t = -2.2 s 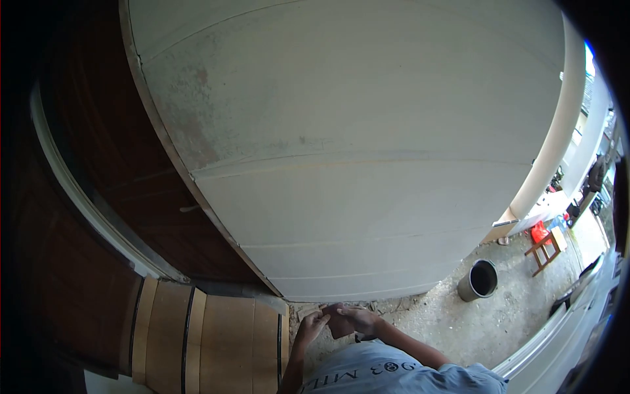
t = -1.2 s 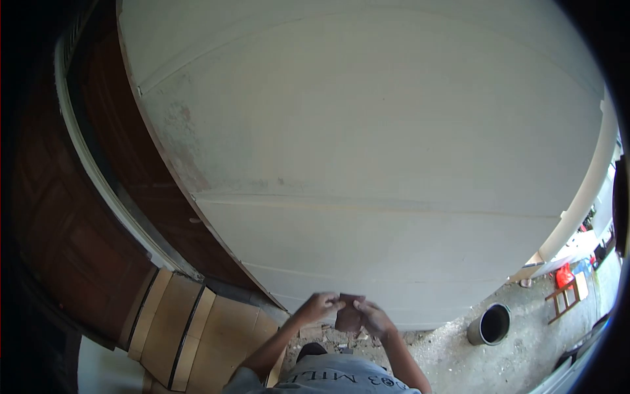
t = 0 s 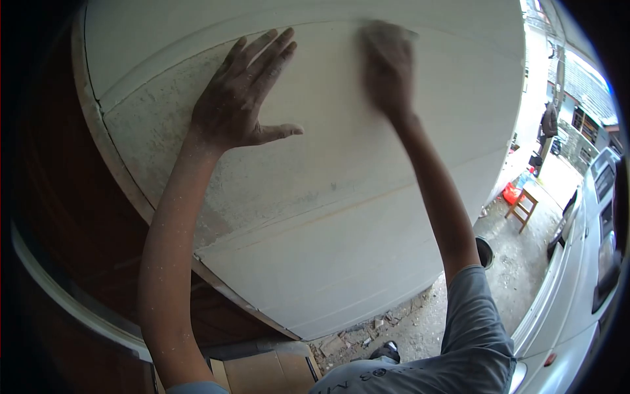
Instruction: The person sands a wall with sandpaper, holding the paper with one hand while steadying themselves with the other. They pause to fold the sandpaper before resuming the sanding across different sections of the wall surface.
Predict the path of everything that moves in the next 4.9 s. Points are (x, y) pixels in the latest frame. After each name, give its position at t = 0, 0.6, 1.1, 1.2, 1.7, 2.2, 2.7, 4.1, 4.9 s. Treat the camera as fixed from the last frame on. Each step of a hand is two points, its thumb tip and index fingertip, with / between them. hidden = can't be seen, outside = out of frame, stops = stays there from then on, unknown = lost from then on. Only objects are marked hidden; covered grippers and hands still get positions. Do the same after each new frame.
folded sandpaper sheet: (388, 35) (452, 61) (421, 51) (296, 76) (279, 125) (322, 78) (422, 63) (428, 47) (413, 97)
left hand: (302, 130)/(295, 45) (306, 119)/(299, 43) (306, 125)/(301, 41) (298, 124)/(287, 33) (294, 127)/(287, 42) (256, 134)/(245, 67) (260, 133)/(244, 65) (262, 137)/(233, 62) (230, 110)/(240, 67)
right hand: (368, 55)/(361, 33) (434, 54)/(435, 42) (395, 59)/(398, 38) (306, 96)/(296, 68) (276, 159)/(261, 134) (306, 107)/(296, 79) (399, 66)/(402, 46) (393, 53)/(395, 32) (393, 108)/(391, 87)

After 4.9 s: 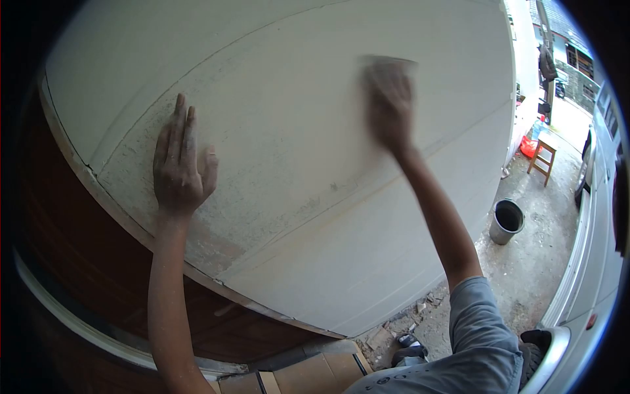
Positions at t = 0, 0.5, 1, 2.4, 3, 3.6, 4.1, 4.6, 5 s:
folded sandpaper sheet: (389, 73) (377, 86) (368, 95) (314, 187) (393, 153) (379, 114) (335, 93) (335, 74) (384, 43)
left hand: (201, 143)/(193, 103) (208, 147)/(207, 112) (206, 146)/(210, 114) (221, 163)/(213, 127) (222, 163)/(214, 126) (221, 161)/(208, 125) (212, 163)/(205, 127) (207, 161)/(201, 127) (226, 160)/(191, 124)
right hand: (373, 91)/(362, 69) (356, 105)/(347, 86) (350, 114)/(341, 92) (310, 208)/(295, 194) (362, 174)/(359, 156) (354, 131)/(353, 110) (308, 118)/(304, 93) (307, 107)/(299, 81) (355, 58)/(352, 40)

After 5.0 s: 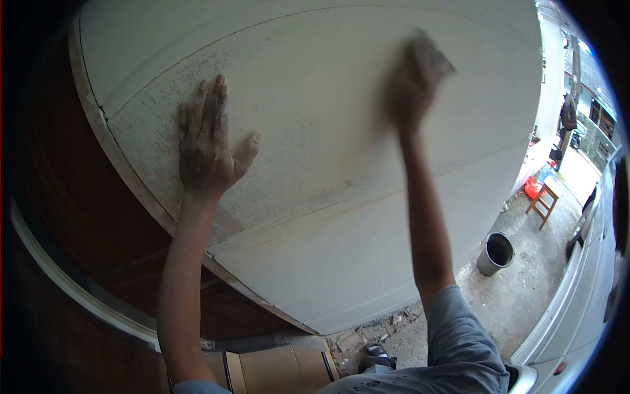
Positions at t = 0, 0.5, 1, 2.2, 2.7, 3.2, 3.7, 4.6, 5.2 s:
folded sandpaper sheet: (432, 57) (412, 32) (375, 17) (268, 103) (294, 123) (297, 145) (280, 167) (376, 176) (298, 206)
left hand: (251, 130)/(226, 85) (254, 135)/(217, 85) (256, 134)/(211, 85) (270, 157)/(215, 93) (241, 129)/(213, 90) (242, 129)/(226, 91) (244, 129)/(231, 92) (242, 129)/(235, 92) (245, 135)/(239, 98)
right hand: (401, 63)/(402, 46) (379, 42)/(381, 21) (341, 36)/(337, 11) (272, 138)/(247, 121) (300, 147)/(281, 126) (288, 171)/(271, 150) (283, 191)/(265, 172) (351, 187)/(355, 171) (296, 226)/(281, 212)

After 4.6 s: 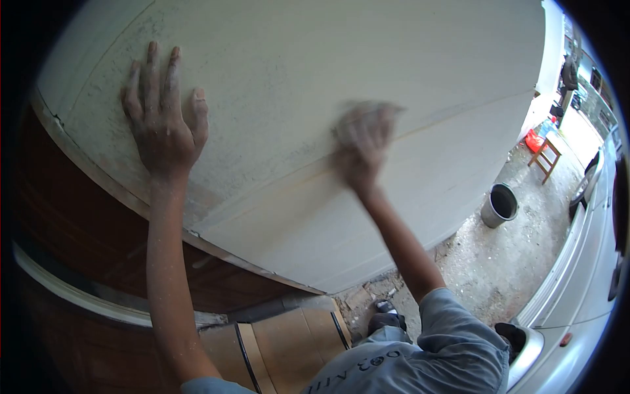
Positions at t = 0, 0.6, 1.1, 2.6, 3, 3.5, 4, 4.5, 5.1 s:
folded sandpaper sheet: (369, 121) (280, 166) (273, 158) (310, 49) (248, 57) (249, 27) outside outside outside
left hand: (195, 87)/(179, 48) (200, 94)/(185, 53) (193, 97)/(183, 57) (183, 97)/(166, 62) (182, 97)/(158, 61) (187, 100)/(160, 63) (178, 95)/(139, 70) stops
right hand: (341, 137)/(344, 118) (282, 188)/(261, 175) (282, 175)/(258, 163) (302, 84)/(283, 59) (252, 93)/(223, 70) (251, 49)/(221, 31) outside outside outside

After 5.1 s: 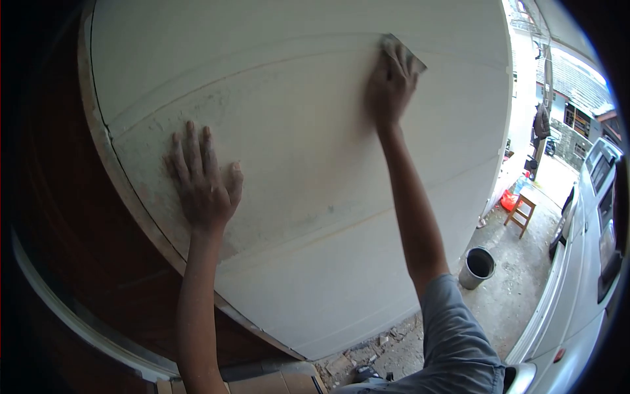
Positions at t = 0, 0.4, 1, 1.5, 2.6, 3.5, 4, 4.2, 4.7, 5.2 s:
folded sandpaper sheet: (403, 56) (391, 53) (432, 60) (414, 57) (352, 67) (407, 57) (428, 61) (419, 61) (393, 66) (340, 73)
right hand: (383, 59)/(385, 42) (376, 64)/(370, 46) (411, 61)/(409, 47) (395, 64)/(394, 49) (359, 87)/(347, 72) (396, 65)/(387, 48) (417, 66)/(412, 48) (412, 67)/(404, 49) (369, 75)/(371, 52) (312, 99)/(309, 67)

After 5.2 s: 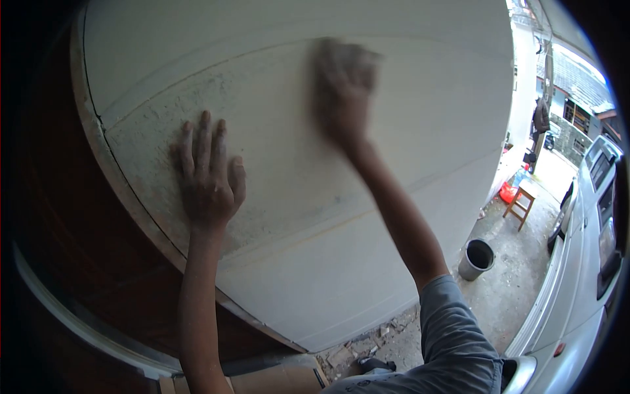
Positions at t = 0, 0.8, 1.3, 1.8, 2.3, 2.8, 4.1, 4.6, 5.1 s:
folded sandpaper sheet: (348, 59) (413, 108) (413, 90) (380, 79) (311, 192) (304, 210) (326, 211) (362, 188) (426, 166)
left hand: (233, 157)/(219, 121) (230, 157)/(219, 122) (231, 161)/(219, 125) (228, 161)/(215, 127) (231, 164)/(219, 129) (231, 164)/(222, 129) (235, 166)/(224, 130) (241, 166)/(228, 131) (246, 163)/(231, 128)
right hand: (318, 85)/(316, 52) (384, 115)/(390, 90) (382, 95)/(389, 71) (354, 96)/(355, 72) (305, 219)/(290, 198) (305, 232)/(293, 212) (324, 234)/(311, 217) (352, 209)/(350, 193) (401, 180)/(404, 165)

